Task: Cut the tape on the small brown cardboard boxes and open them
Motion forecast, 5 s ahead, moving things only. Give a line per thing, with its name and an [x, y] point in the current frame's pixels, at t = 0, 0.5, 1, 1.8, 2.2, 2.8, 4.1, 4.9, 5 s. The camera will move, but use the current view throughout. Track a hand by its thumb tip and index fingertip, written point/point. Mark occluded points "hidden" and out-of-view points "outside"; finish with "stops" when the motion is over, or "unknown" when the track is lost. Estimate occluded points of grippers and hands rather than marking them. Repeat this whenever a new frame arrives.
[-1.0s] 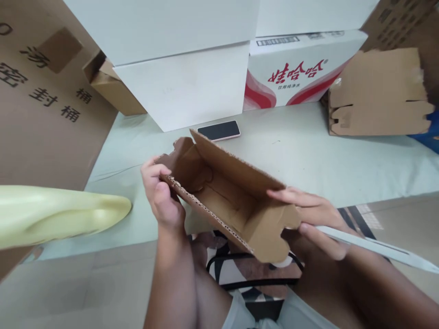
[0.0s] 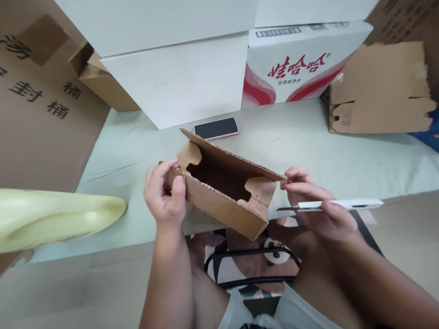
small brown cardboard box: [225, 187] [222, 188] [203, 179] [227, 165] [216, 161] [209, 163] [209, 163] [219, 161] [216, 164]
white utility knife: [336, 205] [320, 204] [288, 190] [308, 188] [301, 187] [294, 187] [291, 192] [295, 192] [298, 189]
left hand: [180, 176]/[178, 162] [186, 173]/[191, 162] [146, 168]/[152, 161] [206, 184]/[202, 202] [202, 184]/[193, 188] [178, 170]/[181, 172] [152, 167]/[149, 169] [198, 182]/[202, 162] [199, 183]/[202, 167]
right hand: [326, 206]/[290, 190] [324, 198]/[279, 194] [288, 174]/[257, 183] [321, 175]/[285, 172] [308, 172]/[277, 175] [298, 173]/[268, 180] [296, 178]/[263, 189] [301, 176]/[266, 185] [303, 174]/[268, 183]

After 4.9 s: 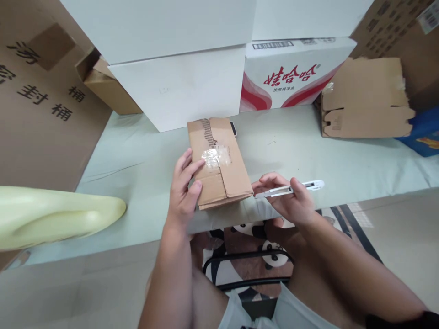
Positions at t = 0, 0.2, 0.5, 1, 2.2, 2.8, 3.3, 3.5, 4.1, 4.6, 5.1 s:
small brown cardboard box: [219, 162] [216, 164] [221, 172] stops
white utility knife: [289, 189] [292, 187] [295, 186] [332, 176] [285, 181] [286, 181] [285, 182] [287, 181] [281, 190] [278, 191] [277, 192]
left hand: [199, 181]/[202, 162] [200, 181]/[202, 167] [206, 185]/[210, 178] [206, 184]/[210, 177] [210, 187]/[217, 179] stops
right hand: [294, 175]/[262, 183] [297, 173]/[265, 182] [300, 171]/[269, 180] [306, 161]/[292, 168] [236, 166]/[234, 171] [237, 167]/[236, 173] [237, 167]/[236, 173] [237, 168]/[236, 174] [233, 173]/[234, 178] stops

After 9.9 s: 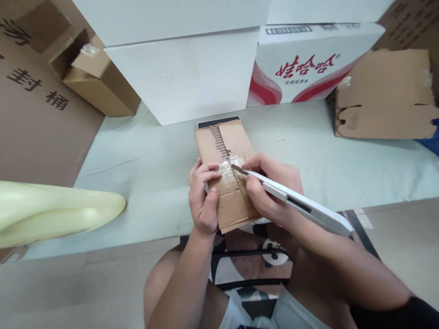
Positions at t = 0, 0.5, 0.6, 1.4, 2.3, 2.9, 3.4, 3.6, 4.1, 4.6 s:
white utility knife: [291, 196] [285, 201] [283, 201] [276, 195] [278, 197] [280, 198] [282, 198] [284, 199] [293, 197] [292, 196]
right hand: [248, 176]/[243, 176] [246, 177]/[241, 177] [245, 177]/[239, 175] [240, 173]/[236, 169] [244, 174]/[237, 170] [242, 175]/[237, 172] [245, 177]/[239, 175] [243, 177]/[239, 174] [245, 180]/[241, 179] [244, 180]/[241, 179]

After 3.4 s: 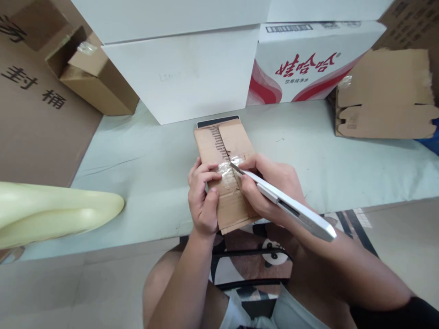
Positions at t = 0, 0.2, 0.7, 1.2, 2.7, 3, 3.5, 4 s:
white utility knife: [283, 198] [284, 200] [294, 197] [293, 197] [295, 195] stops

